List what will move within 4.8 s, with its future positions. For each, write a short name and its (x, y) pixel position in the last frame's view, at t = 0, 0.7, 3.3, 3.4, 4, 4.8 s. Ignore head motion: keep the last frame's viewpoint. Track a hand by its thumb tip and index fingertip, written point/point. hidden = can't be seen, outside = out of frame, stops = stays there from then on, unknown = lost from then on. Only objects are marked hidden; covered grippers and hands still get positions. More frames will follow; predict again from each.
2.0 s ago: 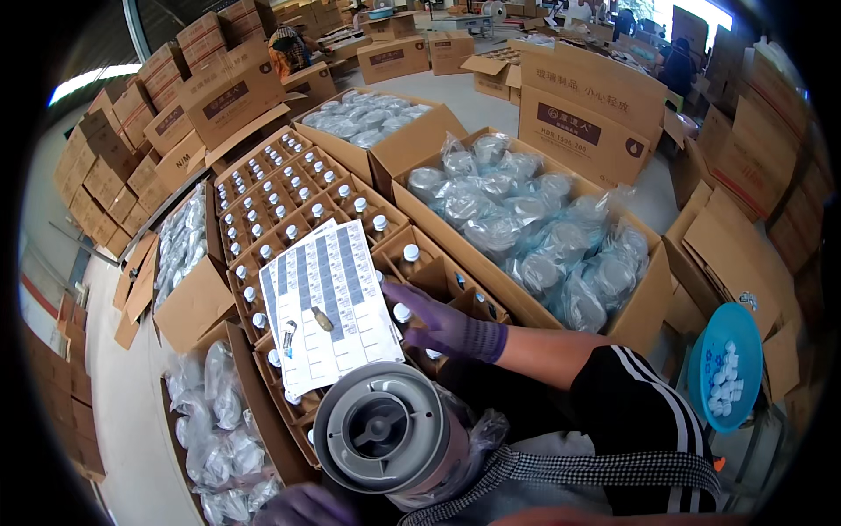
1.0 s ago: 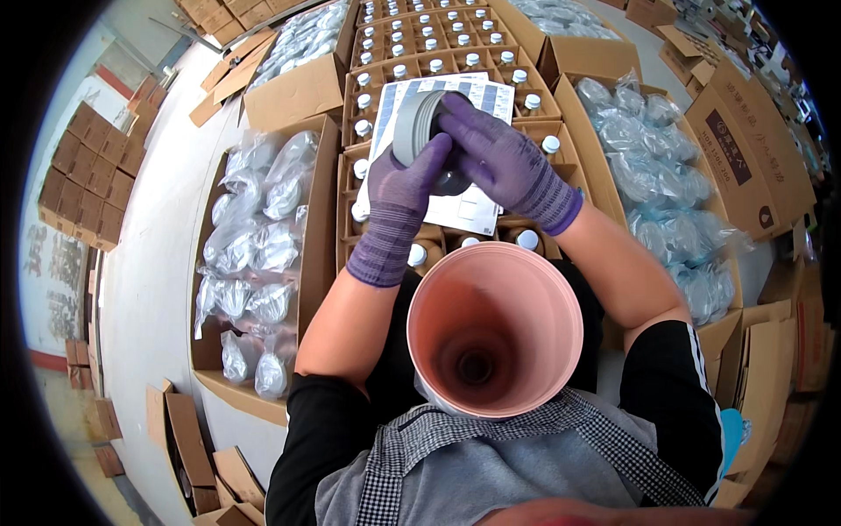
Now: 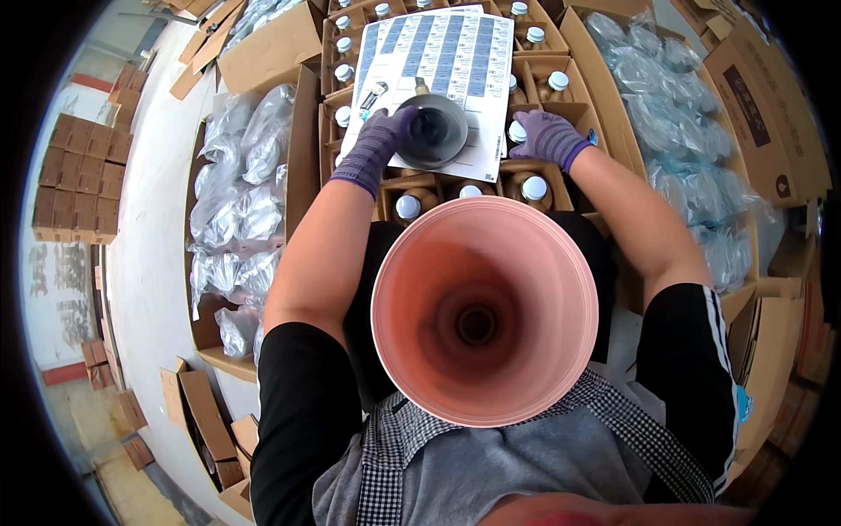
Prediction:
pink thermos shell: (485, 312) (485, 312) (485, 312) (485, 312) (465, 321) (441, 286)
gray round thermos base: (430, 130) hidden (303, 130) (312, 140) (438, 254) (430, 210)
silver glass thermos liner: (518, 135) (493, 104) (438, 265) (438, 265) hidden hidden
clear plastic bag: (464, 377) (464, 377) (464, 377) (464, 377) (471, 365) (466, 353)
left hand: (414, 108)/(397, 105) outside (134, 177)/(195, 102) (137, 188)/(202, 107) (403, 388)/(449, 277) (301, 204)/(367, 161)
right hand: (516, 147)/(525, 122) (559, 318)/(483, 322) (537, 77)/(502, 83) (536, 81)/(500, 85) (543, 234)/(446, 151) (480, 233)/(449, 178)

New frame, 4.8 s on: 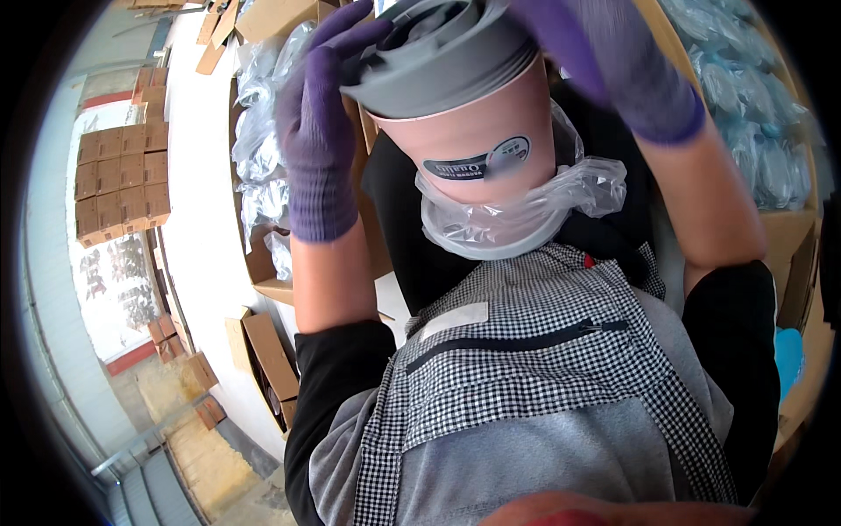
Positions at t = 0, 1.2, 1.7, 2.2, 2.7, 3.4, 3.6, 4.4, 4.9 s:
pink thermos shell: (476, 151) (471, 153) (494, 130) (522, 161) (491, 149) (494, 134) (489, 147) (485, 160) (505, 135)
gray round thermos base: (440, 55) (410, 75) (472, 29) (448, 49) (423, 71) (457, 48) (427, 63) (401, 79) (485, 33)
clear plastic bag: (506, 217) (502, 226) (516, 213) (519, 218) (509, 229) (509, 227) (508, 233) (501, 237) (510, 218)
left hand: (301, 60)/(369, 25) (329, 53)/(380, 35) (364, 34)/(408, 23) (537, 29)/(493, 27) (304, 51)/(386, 17) (397, 51)/(427, 46) (335, 55)/(396, 47) (333, 52)/(387, 35) (414, 33)/(435, 16)
right hand: (464, 16)/(439, 4) (442, 8)/(432, 20) outside outside/(434, 3) outside (495, 3)/(471, 11) (492, 17)/(497, 25) (433, 37)/(430, 31) outside

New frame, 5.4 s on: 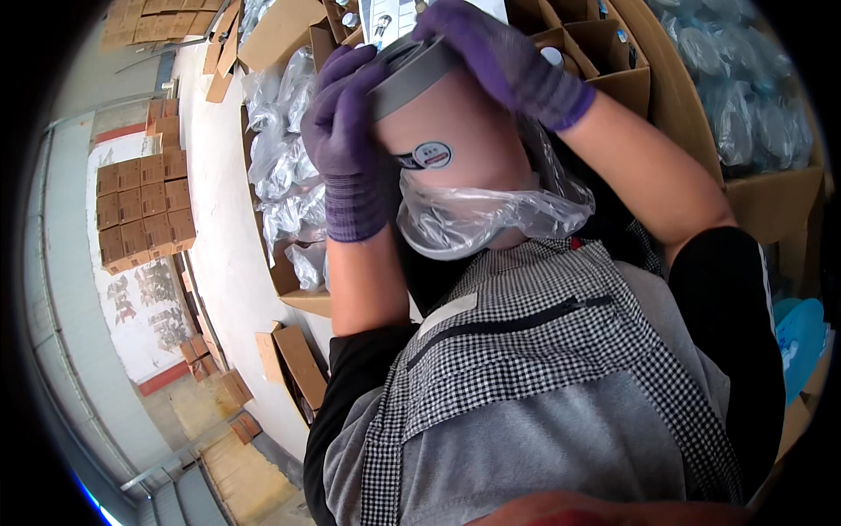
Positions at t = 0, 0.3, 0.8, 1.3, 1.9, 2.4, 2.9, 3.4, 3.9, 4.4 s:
pink thermos shell: (457, 151) (463, 137) (448, 223) (495, 207) (488, 204) (488, 204) (491, 153) (468, 117) (479, 119) (474, 121)
gray round thermos base: (414, 68) (440, 49) (450, 141) (473, 198) (450, 163) (450, 163) (439, 106) (427, 29) (432, 20) (426, 26)
small metal scraper blade: hidden hidden (424, 8) (424, 8) (424, 8) (424, 8) (433, 5) (522, 120) (501, 69) (500, 70)
clear plastic bag: (480, 220) (487, 210) (504, 243) (532, 210) (553, 223) (553, 223) (651, 164) (497, 187) (515, 182) (517, 186)
left hand: (352, 91)/(382, 64) (389, 71)/(400, 39) (421, 92)/(424, 54) (503, 87)/(534, 77) (328, 185)/(366, 117) (284, 99)/(297, 67) (432, 206)/(421, 117) (405, 36)/(415, 26) (413, 22)/(407, 23) (409, 27)/(403, 27)
right hand: (414, 47)/(403, 37) outside/(413, 18) (504, 113)/(480, 85) (509, 172)/(518, 149) (630, 68)/(610, 43) unknown

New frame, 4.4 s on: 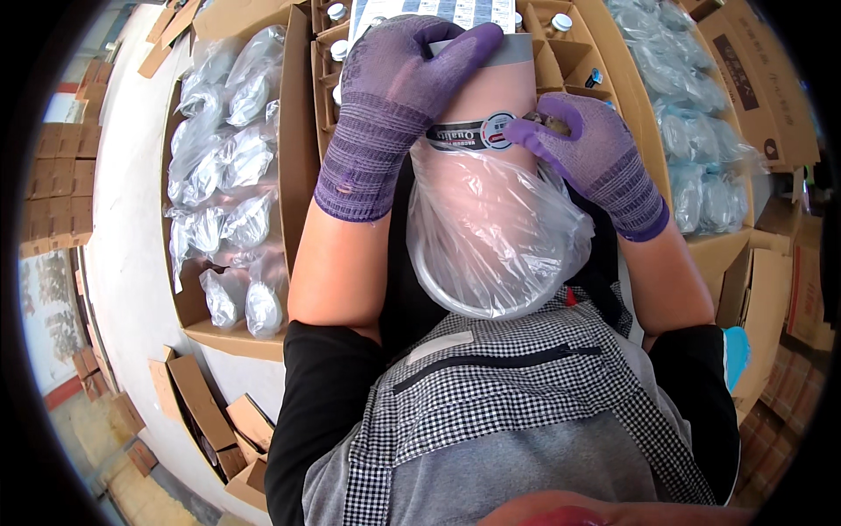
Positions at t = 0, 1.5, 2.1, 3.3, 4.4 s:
pink thermos shell: (484, 164) (520, 173) (480, 166) stops
gray round thermos base: (497, 49) (525, 57) hidden (482, 51) (500, 53)
small metal scraper blade: (552, 125) hidden hidden (578, 123) hidden
small blue barcode sticker: hidden hidden (529, 3) (513, 127) (513, 124)
clear plastic bag: (493, 237) (524, 253) (471, 245) (486, 245) (485, 245)
left hand: (495, 43)/(458, 37) (458, 36)/(446, 9) (561, 39)/(450, 39) (474, 55)/(445, 46) (495, 52)/(468, 37)
right hand: (513, 136)/(537, 123) (591, 53)/(574, 33) outside (553, 116)/(560, 108) (561, 151)/(557, 138)

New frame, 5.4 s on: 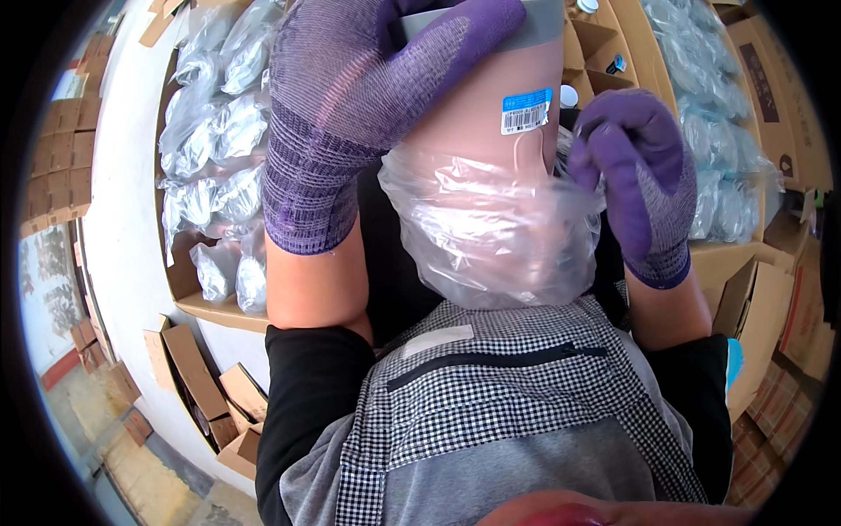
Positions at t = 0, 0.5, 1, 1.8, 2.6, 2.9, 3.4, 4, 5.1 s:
pink thermos shell: (486, 151) (494, 154) (498, 155) (499, 158) (505, 157) (503, 156) (507, 147) (493, 149) (499, 186)
gray round thermos base: (499, 22) (493, 23) (480, 16) (488, 16) (507, 14) (488, 12) (496, 5) (522, 28) (465, 54)
small metal scraper blade: hidden (605, 121) (618, 129) (615, 176) (601, 155) (611, 221) (716, 109) (624, 120) (555, 20)
small blue barcode sticker: (526, 112) (533, 111) (539, 113) (543, 119) (541, 123) (558, 132) (656, 107) (621, 93) hidden
clear plastic bag: (493, 234) (503, 228) (513, 227) (514, 227) (515, 222) (515, 218) (517, 219) (502, 237) (514, 237)
left hand: (483, 29)/(456, 20) (513, 28)/(475, 12) (521, 28)/(467, 10) (547, 35)/(475, 14) (534, 31)/(472, 14) (540, 36)/(469, 25) (530, 25)/(482, 11) (523, 5)/outside (525, 17)/(518, 6)
right hand: (584, 144)/(582, 123) (536, 125)/(566, 78) (550, 121)/(564, 98) (562, 160)/(564, 115) (556, 140)/(556, 86) (586, 170)/(559, 144) (663, 94)/(648, 74) (630, 92)/(632, 76) (529, 20)/(525, 20)

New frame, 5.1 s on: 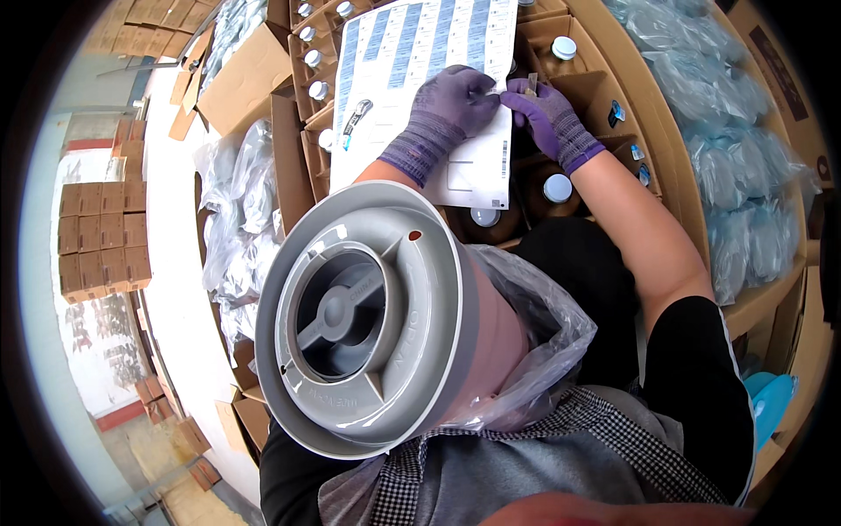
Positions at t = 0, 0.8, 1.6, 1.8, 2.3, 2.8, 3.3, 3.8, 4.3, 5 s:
pink thermos shell: (489, 335) (489, 335) (489, 335) (464, 345) (464, 336) (435, 303) (433, 298) stops
gray round thermos base: (357, 318) (357, 318) (357, 318) (373, 296) (375, 276) (337, 234) (344, 221) (335, 219) (346, 223) (348, 239)
small metal scraper blade: (531, 87) (557, 77) (610, 502) (596, 482) (631, 379) (538, 305) (527, 286) (517, 260) (564, 260) (577, 227)
white and blue product label: hidden (364, 30) (393, 480) (412, 490) (491, 454) (441, 371) (444, 351) (431, 333) (449, 357) (431, 411)
clear plastic bag: (541, 335) (541, 335) (541, 335) (505, 357) (496, 344) (477, 328) (471, 334) (466, 336) (469, 332) (478, 343)
left hand: (496, 99)/(487, 86) (350, 42)/(349, 39) (293, 461)/(237, 385) (290, 480)/(296, 449) (396, 466)/(384, 449) (375, 378)/(341, 367) (378, 356)/(351, 354) (355, 347)/(336, 355) (353, 422)/(309, 399) (325, 480)/(259, 333)
right hand: (502, 99)/(500, 97) (522, 78)/(527, 78) (499, 495)/(509, 419) (521, 498)/(540, 434) (519, 442)/(550, 399) (472, 361)/(520, 305) (474, 330)/(523, 296) (470, 287)/(507, 244) (553, 192)/(488, 240) (531, 244)/(477, 258)

